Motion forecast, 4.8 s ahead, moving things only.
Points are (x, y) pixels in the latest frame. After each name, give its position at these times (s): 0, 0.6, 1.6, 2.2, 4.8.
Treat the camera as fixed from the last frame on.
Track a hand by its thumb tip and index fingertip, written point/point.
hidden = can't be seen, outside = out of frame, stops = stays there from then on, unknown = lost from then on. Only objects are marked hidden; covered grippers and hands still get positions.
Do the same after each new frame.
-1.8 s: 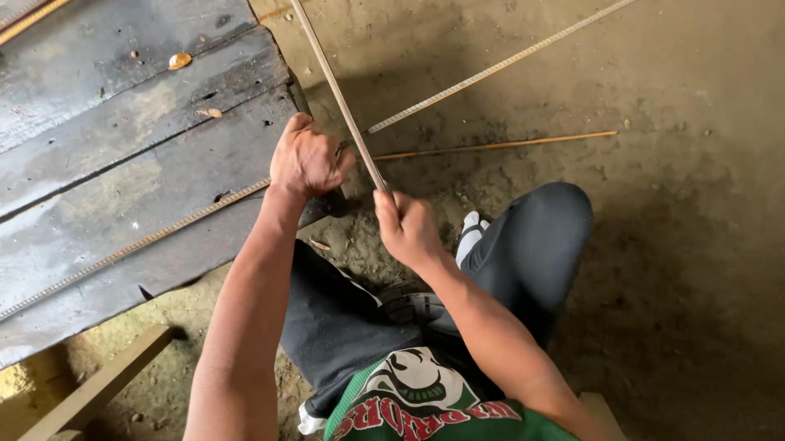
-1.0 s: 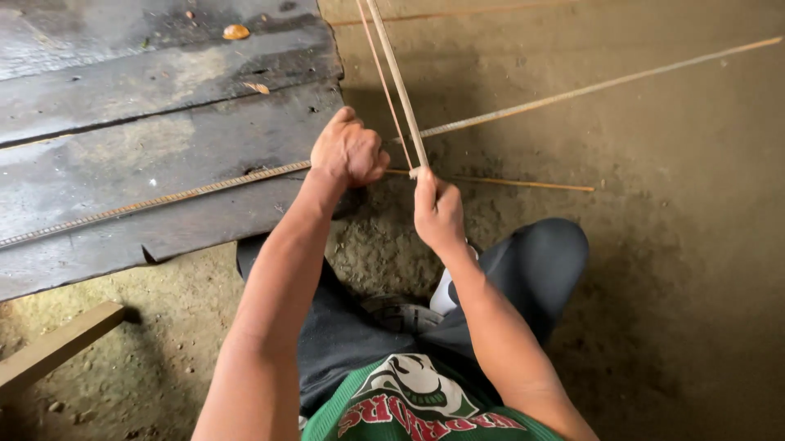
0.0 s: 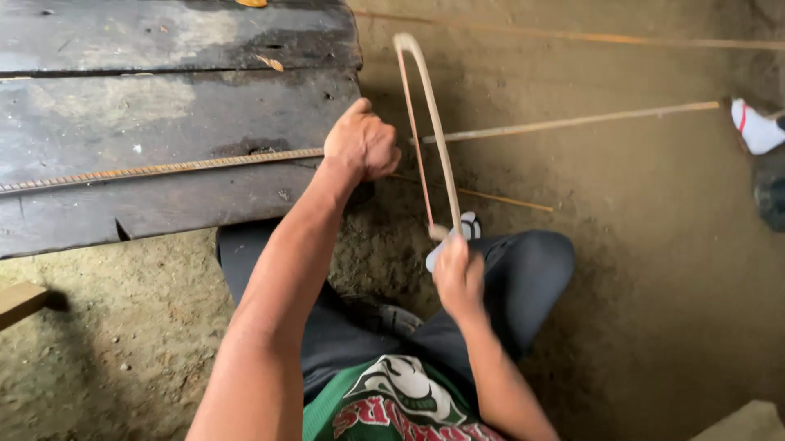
hacksaw with bent rebar frame: (437, 135) (423, 60) (437, 214) (435, 140) (442, 176)
right hand: (459, 242)/(457, 244) (442, 190)/(443, 184) (458, 309)/(454, 336) (449, 237)/(444, 272) (457, 279)/(456, 283)

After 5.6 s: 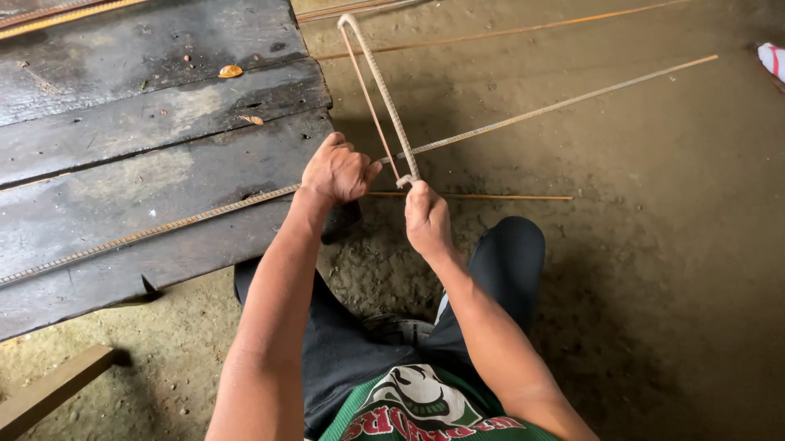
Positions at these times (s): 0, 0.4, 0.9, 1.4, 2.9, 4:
hacksaw with bent rebar frame: (385, 98) (435, 229) (379, 91) (416, 177) (433, 221) (380, 76)
right hand: (415, 191)/(408, 209) (478, 334)/(468, 355) (416, 183)/(415, 211) (447, 278)/(444, 289) (468, 325)/(465, 335) (418, 173)/(412, 198)

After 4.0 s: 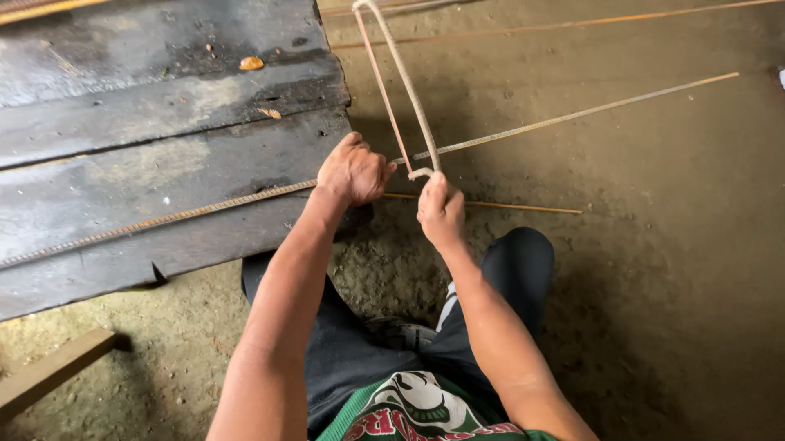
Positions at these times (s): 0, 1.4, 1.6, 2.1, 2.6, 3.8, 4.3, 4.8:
hacksaw with bent rebar frame: (405, 83) (436, 176) (405, 95) (442, 227) (412, 156) (420, 158) (438, 213) (396, 98)
right hand: (435, 182)/(427, 207) (482, 282)/(470, 271) (437, 189)/(422, 212) (471, 323)/(467, 334) (440, 249)/(433, 268) (441, 247)/(428, 264) (446, 299)/(447, 307) (425, 178)/(413, 195)

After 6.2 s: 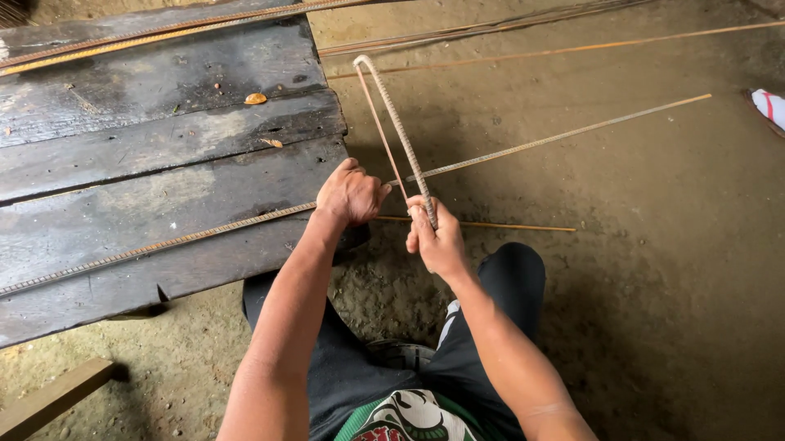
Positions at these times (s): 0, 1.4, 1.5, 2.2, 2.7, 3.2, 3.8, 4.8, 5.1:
hacksaw with bent rebar frame: (397, 127) (434, 232) (428, 213) (433, 225) (411, 170) (392, 120) (415, 178) (399, 129) (437, 236)
right hand: (416, 209)/(407, 206) (456, 326)/(445, 324) (454, 302)/(439, 302) (465, 318)/(446, 317) (440, 266)/(424, 269) (430, 200)/(410, 218) (442, 269)/(429, 272) (432, 208)/(413, 227) (473, 327)/(456, 336)

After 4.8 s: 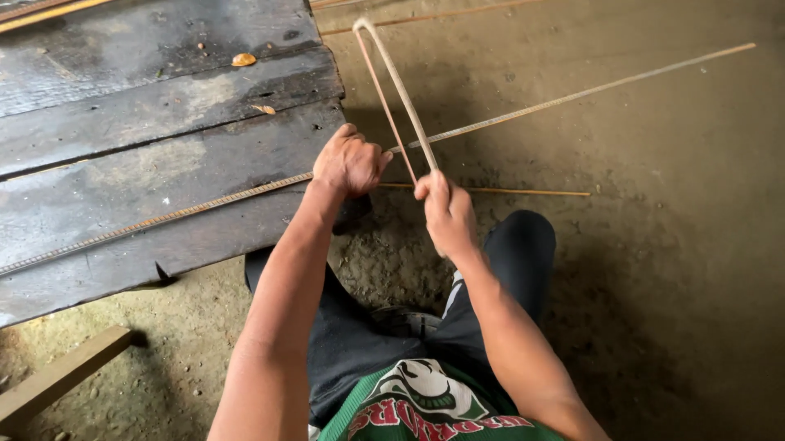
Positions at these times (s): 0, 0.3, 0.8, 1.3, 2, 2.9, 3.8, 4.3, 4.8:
hacksaw with bent rebar frame: (402, 96) (446, 212) (415, 134) (394, 84) (409, 111) (388, 81) (420, 165) (387, 84) (400, 81)
right hand: (440, 183)/(420, 204) (484, 308)/(465, 315) (451, 219)/(431, 238) (432, 175)/(413, 192) (449, 206)/(424, 220) (422, 176)/(405, 192) (451, 262)/(437, 268) (419, 160)/(408, 163) (417, 179)/(421, 194)

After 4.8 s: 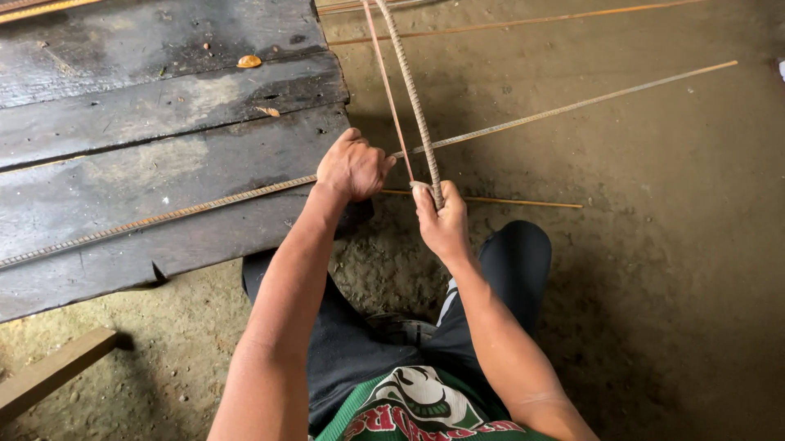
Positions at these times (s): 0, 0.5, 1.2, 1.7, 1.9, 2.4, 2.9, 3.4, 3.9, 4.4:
hacksaw with bent rebar frame: (410, 91) (407, 106) (407, 103) (452, 215) (413, 122) (445, 223) (411, 128) (401, 113) (394, 87) (437, 211)
right hand: (422, 188)/(425, 203) (431, 203)/(422, 221) (426, 178)/(415, 194) (477, 305)/(469, 332) (437, 205)/(426, 224) (473, 312)/(455, 295) (432, 206)/(428, 236) (421, 201)/(422, 225) (423, 162)/(413, 195) (461, 310)/(476, 312)

